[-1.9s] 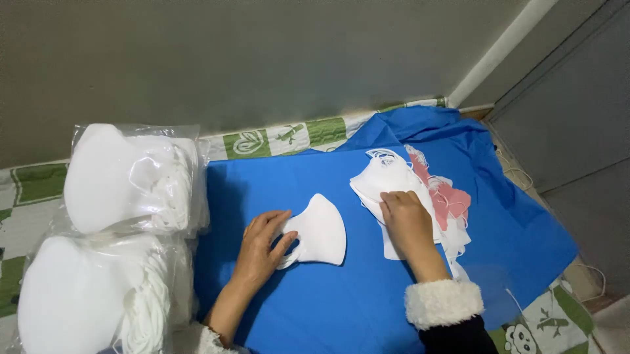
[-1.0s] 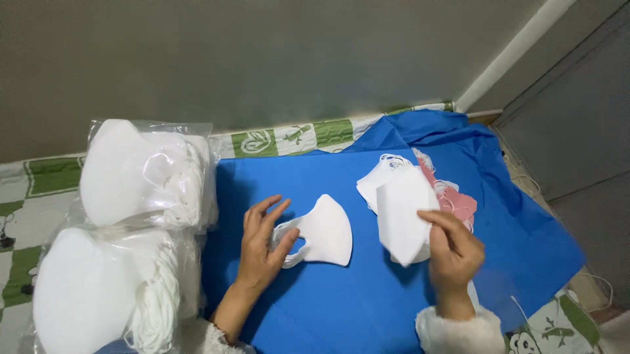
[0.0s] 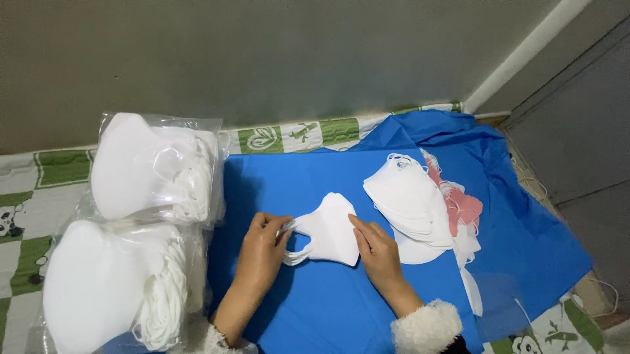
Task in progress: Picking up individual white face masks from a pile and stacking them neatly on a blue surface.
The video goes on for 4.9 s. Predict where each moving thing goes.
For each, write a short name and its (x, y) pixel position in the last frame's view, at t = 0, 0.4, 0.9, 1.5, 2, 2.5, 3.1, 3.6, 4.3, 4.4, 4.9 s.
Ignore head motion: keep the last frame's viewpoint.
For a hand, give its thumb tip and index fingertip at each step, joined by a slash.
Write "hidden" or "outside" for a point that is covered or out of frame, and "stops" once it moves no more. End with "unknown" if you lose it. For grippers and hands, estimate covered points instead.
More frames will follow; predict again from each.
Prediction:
white face mask: (398, 190) (398, 190) (402, 190) (406, 178) (424, 177) (344, 236) (330, 230) stops
white face mask: hidden hidden hidden (401, 198) (401, 198) (401, 198) (401, 198) (401, 198) (401, 198) (401, 198) (412, 191)
left hand: (288, 235)/(291, 221) (283, 238)/(298, 219) (301, 233)/(290, 210) (301, 233)/(291, 211) (299, 227)/(291, 203) (314, 251)/(312, 217) (288, 236)/(290, 220) (281, 241)/(300, 216) (297, 237)/(301, 209) stops
right hand: (358, 228)/(349, 214) (353, 230)/(345, 218) (393, 214)/(398, 200) (420, 194)/(414, 189) (422, 199)/(425, 190) (375, 235)/(368, 222) (357, 223)/(350, 208) (356, 224)/(348, 209) (390, 219)/(396, 205) (390, 218)/(395, 205) (398, 210)/(397, 206)

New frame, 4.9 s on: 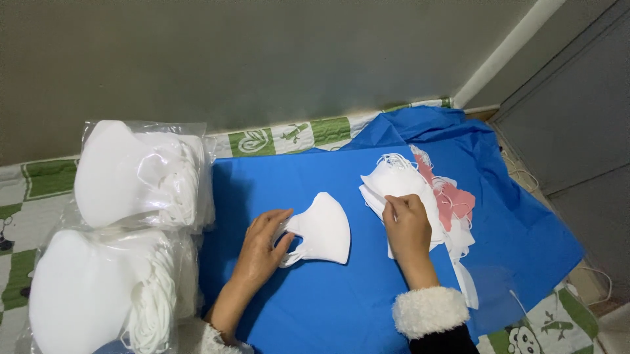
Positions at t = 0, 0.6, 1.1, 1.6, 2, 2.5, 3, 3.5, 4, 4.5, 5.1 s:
white face mask: (395, 184) (392, 187) (315, 227) (319, 226) (318, 226) (322, 220) (322, 220) (322, 220) (322, 220) (322, 220) hidden
white face mask: hidden hidden (392, 190) (392, 190) (392, 190) (392, 190) (396, 185) (414, 182) (356, 245) (331, 250) (321, 231)
left hand: (291, 236)/(292, 211) (298, 233)/(289, 204) (288, 234)/(290, 223) (276, 239)/(278, 223) (287, 237)/(297, 213) (289, 236)/(293, 212) (288, 233)/(290, 211) (289, 232)/(290, 210) (293, 233)/(287, 203) (310, 266)/(312, 230) (278, 237)/(281, 224)
right hand: (390, 204)/(389, 200) (408, 206)/(408, 198) (356, 226)/(350, 206) (343, 228)/(339, 210) (341, 228)/(336, 212) (387, 215)/(393, 198) (396, 208)/(394, 203) (414, 204)/(419, 188) (381, 244)/(379, 241) (362, 250)/(360, 242) (343, 228)/(340, 211)

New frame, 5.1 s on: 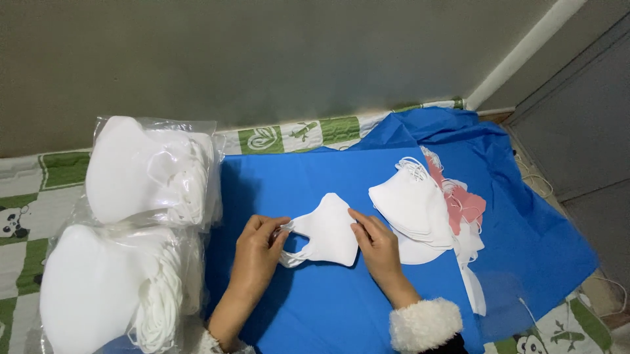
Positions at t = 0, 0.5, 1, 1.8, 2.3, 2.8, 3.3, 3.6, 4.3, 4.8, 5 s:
white face mask: (403, 197) (403, 197) (403, 197) (403, 197) (417, 189) (422, 186) (414, 198) (364, 243) (338, 228) (332, 226) (331, 226)
left hand: (286, 234)/(289, 222) (296, 235)/(301, 219) (298, 232)/(298, 208) (299, 234)/(299, 213) (298, 233)/(301, 212) (299, 233)/(300, 212) (302, 228)/(296, 202) (318, 266)/(308, 204) (288, 235)/(291, 224) (285, 235)/(285, 212) (293, 240)/(294, 215)
right hand: (351, 228)/(349, 211) (349, 228)/(347, 211) (391, 218)/(396, 200) (395, 224)/(401, 207) (402, 218)/(403, 208) (411, 215)/(410, 211) (425, 212)/(429, 208) (389, 237)/(396, 220) (351, 233)/(350, 210) (345, 231)/(347, 209) (344, 233)/(346, 210)

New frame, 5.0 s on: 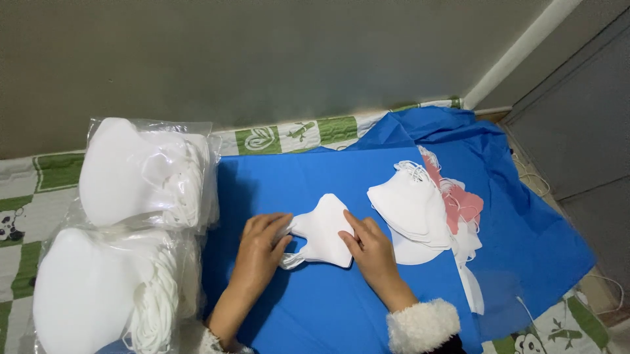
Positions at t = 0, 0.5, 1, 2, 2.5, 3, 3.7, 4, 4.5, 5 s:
white face mask: (402, 199) (402, 199) (402, 196) (411, 194) (403, 205) (338, 236) (325, 233) stops
left hand: (290, 242)/(291, 218) (290, 239)/(287, 213) (293, 237)/(288, 215) (291, 236)/(288, 214) (294, 234)/(288, 208) (304, 256)/(308, 226) (284, 238)/(287, 230) (283, 234)/(285, 225) (281, 239)/(285, 224) (294, 238)/(285, 216)
right hand: (341, 235)/(343, 212) (390, 219)/(394, 201) (390, 222)/(397, 208) (416, 211)/(413, 203) (428, 225)/(423, 214) (366, 238)/(367, 219) (350, 232)/(350, 213) (348, 226)/(346, 213) (346, 227)/(344, 212) (382, 221)/(394, 203)

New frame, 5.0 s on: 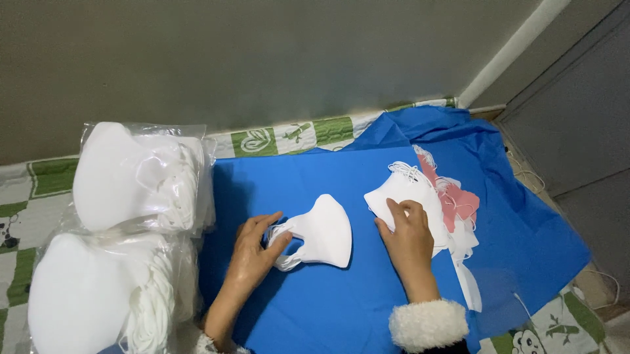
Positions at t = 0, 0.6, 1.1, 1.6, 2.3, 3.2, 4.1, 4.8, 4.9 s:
white face mask: (399, 197) (401, 195) (374, 204) (310, 227) (310, 233) (312, 225) (312, 225) (312, 225) hidden
white face mask: hidden hidden hidden (399, 200) (399, 200) (399, 200) (407, 192) (338, 236) (333, 231)
left hand: (292, 238)/(283, 217) (291, 237)/(283, 219) (290, 234)/(280, 208) (287, 242)/(287, 220) (277, 243)/(277, 225) (291, 247)/(281, 215) (290, 238)/(284, 216) (290, 257)/(302, 218) (298, 251)/(298, 223)
right hand: (379, 220)/(390, 202) (394, 213)/(393, 209) (402, 225)/(399, 216) (358, 235)/(355, 213) (346, 237)/(343, 216) (380, 225)/(391, 205) (402, 212)/(403, 203) (371, 247)/(372, 230) (365, 242)/(364, 222)

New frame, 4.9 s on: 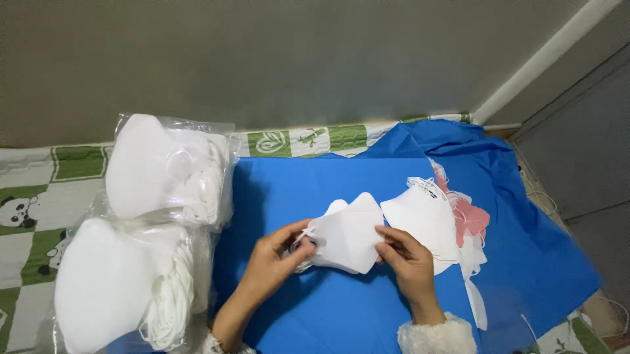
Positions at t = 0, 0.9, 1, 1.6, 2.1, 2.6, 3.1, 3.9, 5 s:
white face mask: (416, 212) (416, 212) (416, 212) (416, 212) (427, 207) (425, 210) (420, 205) (332, 246) (339, 248)
left hand: (313, 251)/(314, 224) (297, 244)/(295, 218) (294, 244)/(298, 220) (297, 243)/(291, 223) (302, 241)/(293, 218) (303, 240)/(294, 219) (306, 237)/(300, 213) (300, 241)/(302, 215) (307, 234)/(291, 216)
right hand: (378, 248)/(378, 228) (360, 244)/(357, 224) (359, 244)/(356, 224) (394, 230)/(398, 212) (399, 230)/(404, 218) (397, 232)/(401, 214) (425, 225)/(428, 213) (370, 243)/(365, 226) (347, 241)/(363, 213)

